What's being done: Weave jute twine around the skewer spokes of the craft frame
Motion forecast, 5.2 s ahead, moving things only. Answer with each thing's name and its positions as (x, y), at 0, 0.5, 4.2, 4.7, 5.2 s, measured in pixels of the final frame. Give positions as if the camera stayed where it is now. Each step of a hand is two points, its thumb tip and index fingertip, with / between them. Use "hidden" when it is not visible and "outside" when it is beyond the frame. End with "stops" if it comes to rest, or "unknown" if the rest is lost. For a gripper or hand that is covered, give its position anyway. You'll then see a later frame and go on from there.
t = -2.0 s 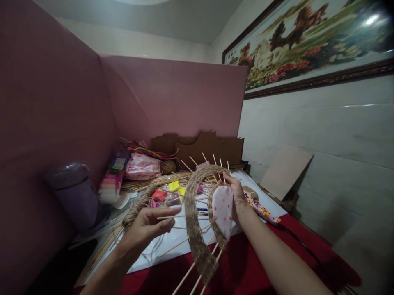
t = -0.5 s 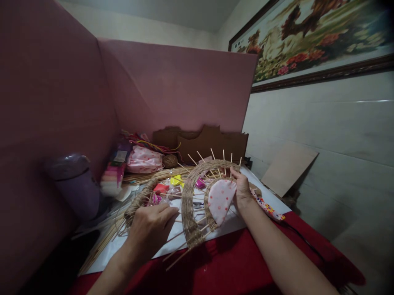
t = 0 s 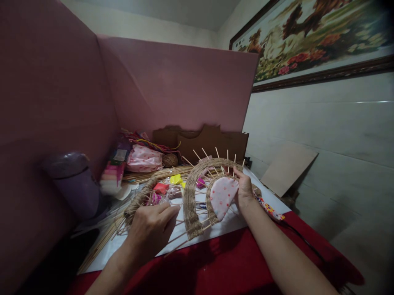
semicircular jute and skewer craft frame: (209, 191) (211, 189) (215, 177) stops
jute twine strand: (177, 211) (174, 213) (186, 215) (184, 210) (181, 210)
left hand: (175, 212)/(179, 214) (168, 213)/(184, 206) (184, 219)/(191, 215) (185, 212)/(188, 206) (181, 213)/(185, 209)
right hand: (232, 167)/(228, 166) (233, 167)/(230, 167) (238, 168)/(237, 169) (240, 167)/(238, 168) (241, 168)/(238, 166)

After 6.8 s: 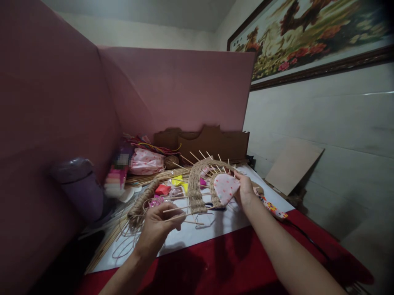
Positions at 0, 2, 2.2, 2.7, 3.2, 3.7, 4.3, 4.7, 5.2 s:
semicircular jute and skewer craft frame: (213, 181) (212, 220) (213, 222) (215, 225) (214, 225) (214, 224) (207, 230) (207, 228) (203, 230)
jute twine strand: (181, 215) hidden (181, 256) (181, 253) (181, 251) (180, 252) (177, 261) (176, 258) (173, 254)
right hand: (230, 170)/(229, 170) (215, 174)/(215, 172) (214, 176)/(214, 174) (214, 177)/(212, 173) (214, 177)/(214, 175) (214, 176)/(214, 175) (210, 180)/(208, 175) stops

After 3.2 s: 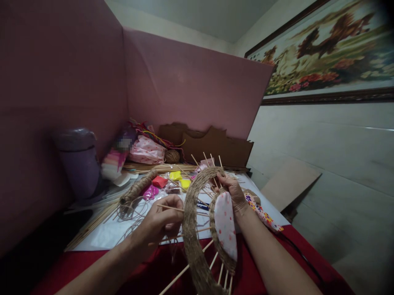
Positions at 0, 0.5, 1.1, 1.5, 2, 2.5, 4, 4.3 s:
semicircular jute and skewer craft frame: (209, 224) (209, 223) (203, 226) (202, 225) (199, 225) (194, 226) (188, 228) (188, 229)
jute twine strand: (174, 243) (172, 243) (169, 252) (167, 248) (165, 244) hidden hidden hidden
left hand: (185, 214)/(180, 212) (186, 207)/(185, 205) (183, 198)/(178, 208) unknown
right hand: (216, 176)/(216, 173) (217, 175)/(216, 173) (212, 177)/(211, 173) (212, 176)/(210, 172) (211, 176)/(210, 171) (209, 176)/(205, 174) (196, 195)/(185, 185) (198, 193)/(188, 189)

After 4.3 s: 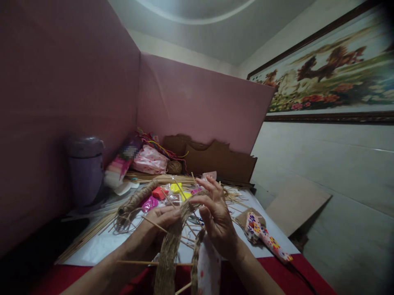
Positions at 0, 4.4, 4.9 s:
semicircular jute and skewer craft frame: (187, 249) hidden (199, 201)
left hand: (186, 210)/(188, 220) (184, 246)/(187, 246) (184, 245)/(185, 248)

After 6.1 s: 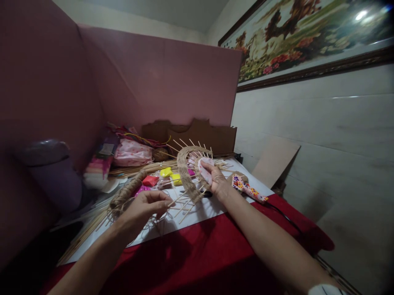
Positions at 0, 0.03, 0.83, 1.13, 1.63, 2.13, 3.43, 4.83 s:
jute twine strand: (169, 205) (169, 205) (166, 198) (168, 199) (170, 200) (169, 199) (182, 207) (170, 198)
left hand: (173, 202)/(172, 208) (172, 202)/(172, 207) (171, 196)/(167, 203) (170, 199)/(170, 201) (173, 198)/(170, 203) (173, 194)/(169, 205) (182, 211)/(187, 212) (171, 199)/(173, 203)

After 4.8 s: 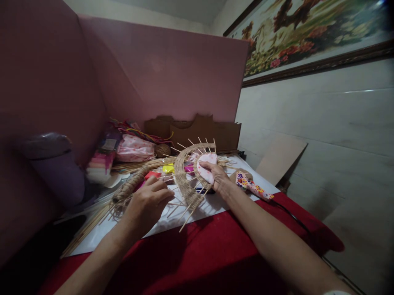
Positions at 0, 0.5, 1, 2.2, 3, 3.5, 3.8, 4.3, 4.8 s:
jute twine strand: (172, 194) (173, 195) (174, 196) (167, 192) (167, 192) (168, 191) (168, 191) (167, 192) (164, 188)
left hand: (173, 194)/(175, 199) (174, 194)/(175, 199) (175, 194)/(174, 199) (167, 191)/(169, 192) (171, 191)/(171, 192) (171, 192)/(170, 192) (173, 192)/(172, 192) (173, 190)/(171, 192) (169, 187)/(167, 190)

